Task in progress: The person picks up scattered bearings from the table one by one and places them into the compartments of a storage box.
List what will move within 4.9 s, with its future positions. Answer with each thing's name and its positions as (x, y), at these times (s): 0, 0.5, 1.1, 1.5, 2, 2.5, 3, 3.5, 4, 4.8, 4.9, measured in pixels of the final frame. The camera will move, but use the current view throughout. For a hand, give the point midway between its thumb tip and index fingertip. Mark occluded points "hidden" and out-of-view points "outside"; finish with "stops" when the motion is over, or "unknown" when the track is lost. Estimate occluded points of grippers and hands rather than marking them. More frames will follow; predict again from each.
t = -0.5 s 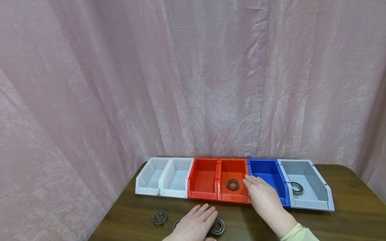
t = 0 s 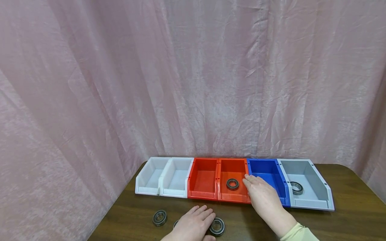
dark steel ball bearing: (217, 227) (217, 227) (217, 227) (217, 227) (217, 228) (216, 228) (216, 228) (215, 222) (208, 207) (202, 188) (201, 186)
left hand: (214, 227) (217, 227) (217, 227) (217, 227) (217, 227) (218, 228) (217, 227) (215, 223) (208, 206) (201, 188) (201, 187)

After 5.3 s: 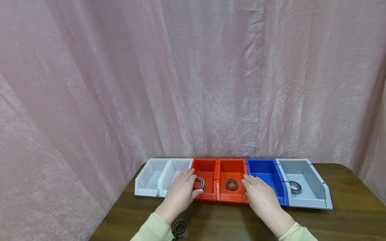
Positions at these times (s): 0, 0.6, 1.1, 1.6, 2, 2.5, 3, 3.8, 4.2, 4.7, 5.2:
dark steel ball bearing: (198, 183) (197, 179) (201, 180) (204, 179) (205, 179) (205, 182) stops
left hand: (198, 185) (196, 179) (200, 179) (203, 178) (204, 178) (204, 181) (204, 183) (204, 182) (205, 178) (202, 178) (199, 182)

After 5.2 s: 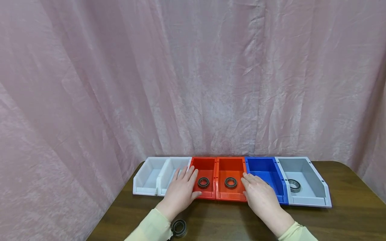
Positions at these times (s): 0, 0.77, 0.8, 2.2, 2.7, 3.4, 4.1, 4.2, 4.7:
left hand: (198, 181) (187, 191) (187, 191) (172, 201) (181, 212) (182, 227) stops

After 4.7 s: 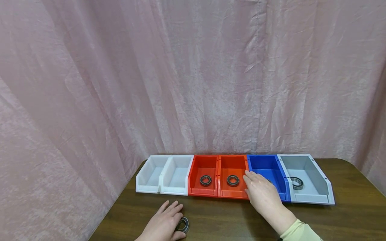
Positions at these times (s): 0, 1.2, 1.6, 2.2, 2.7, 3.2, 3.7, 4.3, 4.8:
dark steel ball bearing: (182, 224) (181, 216) (182, 209) (182, 199) (182, 191) (181, 187) (182, 185) (181, 179) (180, 175)
left hand: (182, 226) (182, 216) (182, 209) (183, 199) (182, 192) (182, 188) (182, 185) (181, 180) (179, 176)

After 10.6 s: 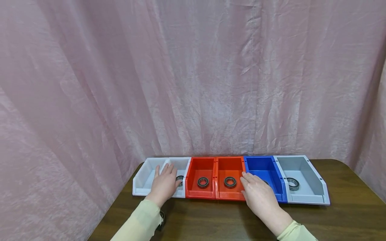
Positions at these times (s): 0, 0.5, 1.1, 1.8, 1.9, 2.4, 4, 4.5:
left hand: (177, 175) (175, 179) (174, 188) (174, 199) (174, 201) (172, 207) (165, 219) (161, 217)

